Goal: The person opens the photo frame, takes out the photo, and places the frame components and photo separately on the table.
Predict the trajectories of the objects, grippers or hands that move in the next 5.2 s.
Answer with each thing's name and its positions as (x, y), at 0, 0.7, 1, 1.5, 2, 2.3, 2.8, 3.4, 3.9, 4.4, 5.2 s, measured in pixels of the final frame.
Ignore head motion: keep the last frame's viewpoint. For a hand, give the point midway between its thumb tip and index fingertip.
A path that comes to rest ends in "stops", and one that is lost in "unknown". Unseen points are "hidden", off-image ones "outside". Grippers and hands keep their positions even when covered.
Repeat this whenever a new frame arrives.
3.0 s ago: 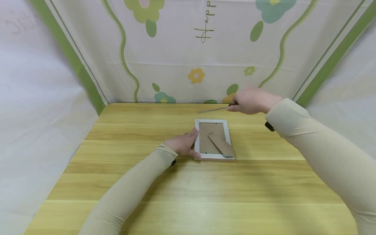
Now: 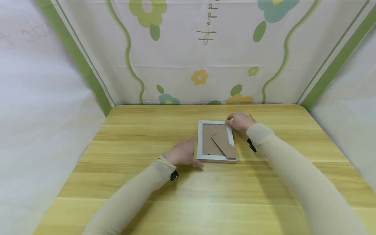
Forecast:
black-handled screwdriver: (252, 117) (252, 117) (252, 117) (252, 117) (252, 117) (252, 117) (252, 117) (266, 133) (265, 133) (269, 126) (238, 135)
left hand: (200, 153) (201, 158) (198, 143) (191, 126) (197, 130) (198, 131) (196, 128) (198, 137) stops
right hand: (227, 121) (227, 125) (233, 126) (238, 134) (241, 143) (241, 146) (240, 143) (271, 138) (271, 143) (274, 130) (244, 139)

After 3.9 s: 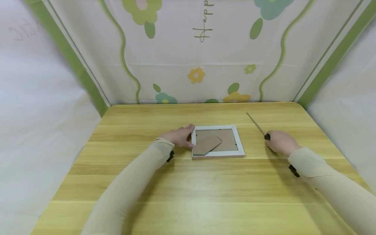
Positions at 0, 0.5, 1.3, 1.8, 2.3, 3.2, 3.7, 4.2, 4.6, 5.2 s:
black-handled screwdriver: (263, 132) (266, 124) (235, 134) (229, 134) (228, 133) (223, 127) (220, 123) (211, 119) (202, 118) (217, 124)
right hand: (268, 142) (271, 128) (242, 138) (235, 138) (234, 136) (231, 130) (228, 127) (222, 122) (218, 120) (227, 128)

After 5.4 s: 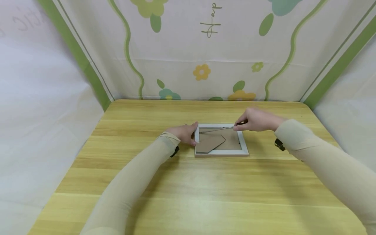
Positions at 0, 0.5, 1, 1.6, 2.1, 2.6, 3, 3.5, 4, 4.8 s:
black-handled screwdriver: (231, 127) (233, 129) (233, 129) (231, 126) (228, 125) (221, 121) (212, 119) (205, 120) (212, 119) (233, 134)
right hand: (235, 130) (237, 133) (237, 133) (235, 130) (234, 128) (228, 123) (219, 119) (210, 116) (217, 117) (237, 135)

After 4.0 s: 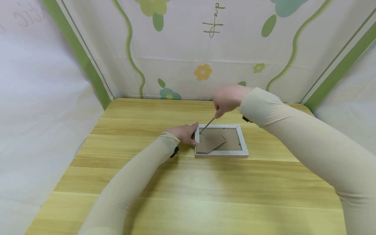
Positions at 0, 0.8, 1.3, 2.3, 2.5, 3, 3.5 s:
black-handled screwdriver: (213, 119) (234, 134) (232, 135) (218, 120) (215, 119) (210, 119) (207, 119)
right hand: (219, 117) (238, 135) (236, 138) (226, 119) (223, 117) (216, 118) (210, 114)

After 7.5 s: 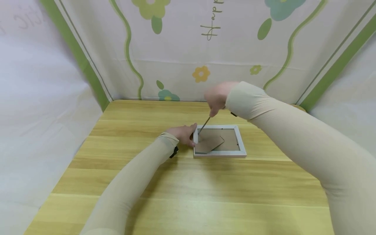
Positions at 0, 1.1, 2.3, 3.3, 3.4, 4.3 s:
black-handled screwdriver: hidden (273, 133) (271, 134) (269, 126) stops

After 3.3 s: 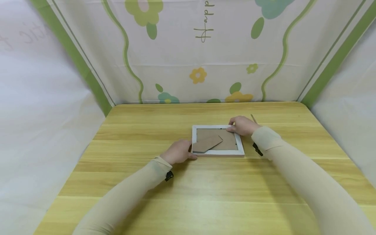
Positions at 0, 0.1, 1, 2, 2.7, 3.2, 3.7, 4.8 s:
black-handled screwdriver: (254, 120) (254, 120) (254, 120) (254, 120) (254, 120) (264, 136) (263, 135) (218, 154)
left hand: (198, 153) (196, 152) (190, 124) (200, 127) (202, 132) (204, 132) (205, 130) (205, 134)
right hand: (229, 129) (230, 129) (233, 136) (235, 146) (240, 141) (270, 147) (267, 138) (229, 155)

